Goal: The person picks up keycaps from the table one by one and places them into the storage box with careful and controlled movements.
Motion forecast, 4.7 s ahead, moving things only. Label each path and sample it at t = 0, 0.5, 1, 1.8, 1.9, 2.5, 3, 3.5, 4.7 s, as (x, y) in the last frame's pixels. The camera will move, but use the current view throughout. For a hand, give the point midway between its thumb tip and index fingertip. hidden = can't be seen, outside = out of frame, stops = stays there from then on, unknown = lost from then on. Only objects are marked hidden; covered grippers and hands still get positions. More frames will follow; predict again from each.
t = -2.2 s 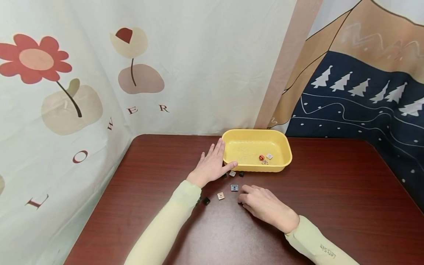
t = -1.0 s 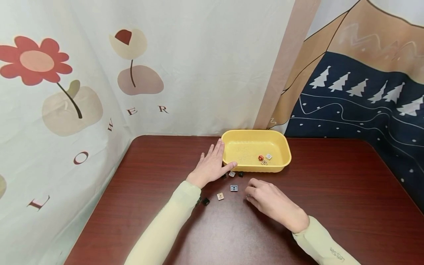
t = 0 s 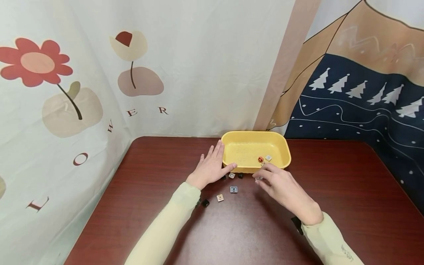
small purplish keycap: (257, 179) (261, 169) (262, 161) (270, 150) (270, 152) (269, 158) (269, 158) hidden hidden
right hand: (250, 181) (253, 172) (254, 164) (262, 152) (262, 153) (267, 162) (264, 162) (268, 147) (274, 158)

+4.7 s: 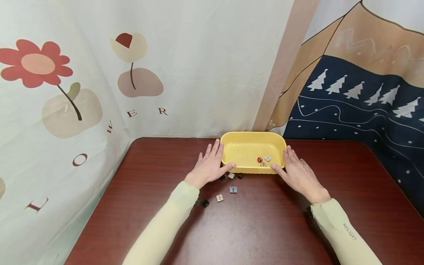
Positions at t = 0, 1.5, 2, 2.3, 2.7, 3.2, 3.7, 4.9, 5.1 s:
black keycap: (205, 203) (205, 203) (205, 203) (205, 203) (204, 203) (205, 200) (211, 184) (238, 153) (239, 154)
left hand: (223, 152) (206, 188) (201, 206) (201, 206) (199, 207) (199, 202) (207, 185) (235, 155) (236, 154)

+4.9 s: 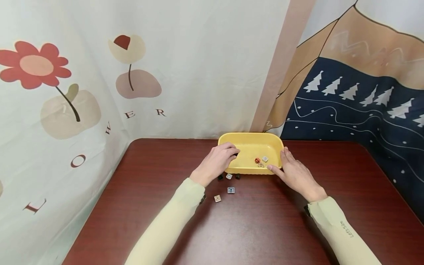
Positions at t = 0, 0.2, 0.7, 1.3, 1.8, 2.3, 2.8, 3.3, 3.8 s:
left hand: (233, 155) (234, 155) (235, 155) (233, 158) (237, 153) (230, 150) (227, 163) (228, 179) (223, 193)

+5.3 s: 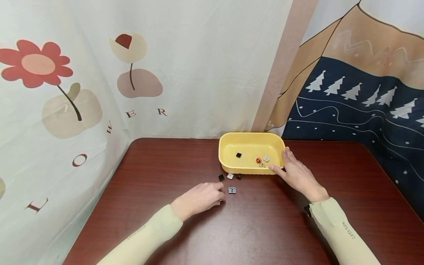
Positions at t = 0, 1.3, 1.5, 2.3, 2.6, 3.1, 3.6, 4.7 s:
beige keycap: hidden (220, 178) (222, 172) (232, 155) (234, 154) (236, 156) (237, 158) hidden
left hand: (216, 202) (216, 181) (218, 177) (227, 157) (230, 154) (232, 156) (235, 159) (235, 161)

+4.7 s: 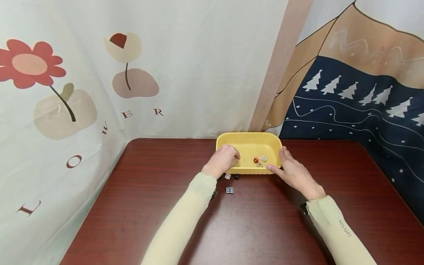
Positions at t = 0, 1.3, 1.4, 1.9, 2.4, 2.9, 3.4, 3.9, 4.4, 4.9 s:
left hand: (232, 161) (215, 173) (214, 176) (212, 182) (213, 183) (211, 184) (207, 185) (206, 183) (206, 180) (209, 173)

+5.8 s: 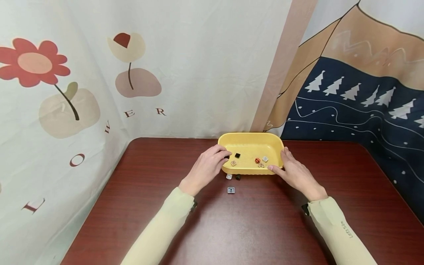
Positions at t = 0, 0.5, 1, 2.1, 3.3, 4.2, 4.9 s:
black keycap: (227, 157) (232, 156) (231, 156) (234, 165) hidden hidden hidden
left hand: (224, 157) (229, 157) (229, 157) (231, 160) (229, 177) (228, 195) (230, 199)

